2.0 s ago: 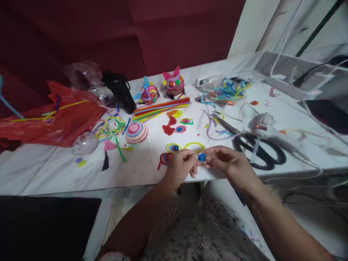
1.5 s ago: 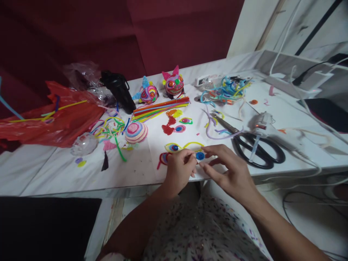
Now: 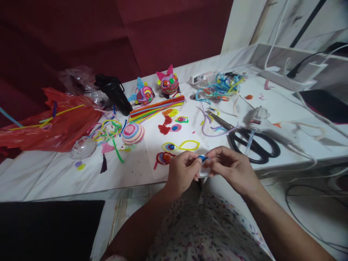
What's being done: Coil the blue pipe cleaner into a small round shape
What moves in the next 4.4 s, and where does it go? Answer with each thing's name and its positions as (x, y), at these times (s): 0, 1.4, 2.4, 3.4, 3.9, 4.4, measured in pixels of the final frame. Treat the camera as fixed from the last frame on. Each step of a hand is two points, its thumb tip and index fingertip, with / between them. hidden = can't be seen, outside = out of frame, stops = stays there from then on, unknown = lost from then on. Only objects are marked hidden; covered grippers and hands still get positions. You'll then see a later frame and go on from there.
blue pipe cleaner: (202, 158) (201, 160) (203, 165) (201, 159) (200, 159) (200, 164)
left hand: (202, 160)/(203, 162) (198, 160)/(200, 161) (197, 166)/(204, 176) (195, 158)/(199, 165) (204, 163)/(202, 152) (200, 162)/(200, 167)
right hand: (204, 163)/(208, 160) (207, 158)/(203, 155) (217, 168)/(213, 174) (210, 167)/(208, 167) (206, 159)/(204, 161) (204, 159)/(201, 162)

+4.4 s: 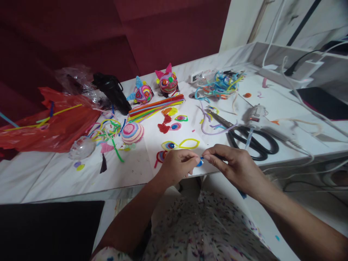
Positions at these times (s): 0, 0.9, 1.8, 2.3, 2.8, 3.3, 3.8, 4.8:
blue pipe cleaner: (200, 162) (201, 155) (200, 156) (201, 151) (201, 154) (202, 157) (201, 151) (201, 150)
left hand: (200, 160)/(201, 165) (201, 151)/(200, 152) (197, 153)/(199, 156) (198, 150)/(200, 153) (197, 152)/(201, 156) (198, 155)/(200, 159) (198, 149)/(201, 153) (201, 150)/(198, 151)
right hand: (205, 157)/(202, 159) (203, 155)/(204, 158) (202, 155)/(201, 157) (203, 150)/(202, 155) (205, 153)/(201, 156) (209, 159)/(205, 159) (202, 155)/(207, 154) (203, 153)/(202, 152)

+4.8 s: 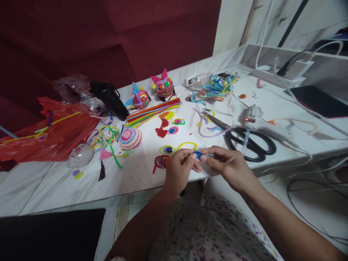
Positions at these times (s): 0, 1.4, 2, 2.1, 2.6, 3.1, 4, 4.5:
left hand: (198, 154)/(195, 155) (193, 154)/(196, 155) (195, 157)/(198, 161) (195, 157)/(199, 161) (192, 151)/(194, 156) (192, 153)/(194, 155) (194, 156)/(196, 160) (193, 149)/(194, 150)
right hand: (199, 157)/(199, 156) (199, 153)/(197, 156) (200, 157)/(199, 159) (201, 157)/(201, 159) (203, 150)/(204, 149) (198, 151)/(198, 155) (197, 156)/(197, 159) (202, 149)/(203, 150)

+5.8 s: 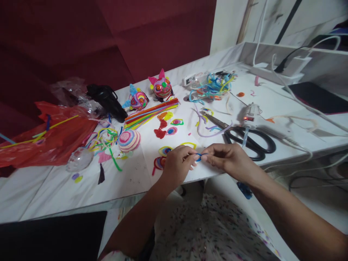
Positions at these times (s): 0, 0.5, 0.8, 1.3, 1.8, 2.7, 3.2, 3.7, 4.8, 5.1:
blue pipe cleaner: (198, 157) (198, 153) (199, 152) (197, 153) (199, 154) (194, 157) (187, 153) (188, 155) (198, 155) (198, 156)
left hand: (197, 156)/(198, 158) (196, 149)/(195, 154) (196, 147)/(195, 154) (193, 151)/(197, 149) unknown
right hand: (201, 157)/(202, 160) (200, 152)/(203, 154) (201, 151)/(204, 154) (202, 154)/(199, 152) (200, 152)/(202, 155) (194, 147)/(197, 152) (194, 148)/(193, 141) (189, 154)/(193, 159) (196, 157)/(200, 162) (198, 157)/(198, 159)

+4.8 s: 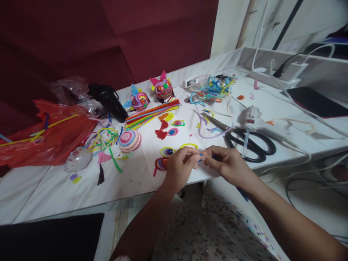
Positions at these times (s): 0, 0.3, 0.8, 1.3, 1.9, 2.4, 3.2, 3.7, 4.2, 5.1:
left hand: (198, 155)/(199, 156) (198, 155)/(199, 156) (197, 152)/(196, 155) (199, 151)/(198, 153) (201, 157)/(204, 157) (197, 155)/(199, 155) (197, 150)/(198, 152) (203, 153)/(199, 154) (202, 156)/(205, 159) (201, 151)/(202, 155)
right hand: (199, 158)/(203, 162) (201, 157)/(201, 160) (199, 156)/(201, 156) (200, 155)/(203, 155) (205, 157)/(205, 161) (209, 158)/(205, 163) (202, 153)/(202, 156) (205, 155)/(206, 160) (207, 157)/(204, 161) (206, 150)/(204, 153)

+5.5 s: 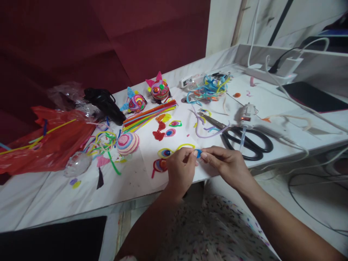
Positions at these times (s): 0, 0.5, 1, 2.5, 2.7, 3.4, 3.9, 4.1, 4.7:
blue pipe cleaner: (198, 154) (200, 154) (204, 155) (240, 156) (256, 153) (256, 163) (246, 182) (240, 188) (233, 188)
left hand: (194, 152)/(196, 155) (199, 151)/(198, 157) (203, 154)/(202, 155) (233, 155)/(237, 163) (243, 151)/(248, 159) (244, 161)/(249, 167) (232, 179)/(242, 186) (227, 183)/(239, 194) (222, 183)/(230, 193)
right hand: (200, 154)/(200, 155) (201, 155)/(202, 159) (207, 154)/(205, 160) (247, 156)/(244, 162) (269, 153)/(262, 160) (272, 166)/(256, 164) (251, 186)/(244, 187) (243, 197)/(242, 191) (235, 199)/(231, 187)

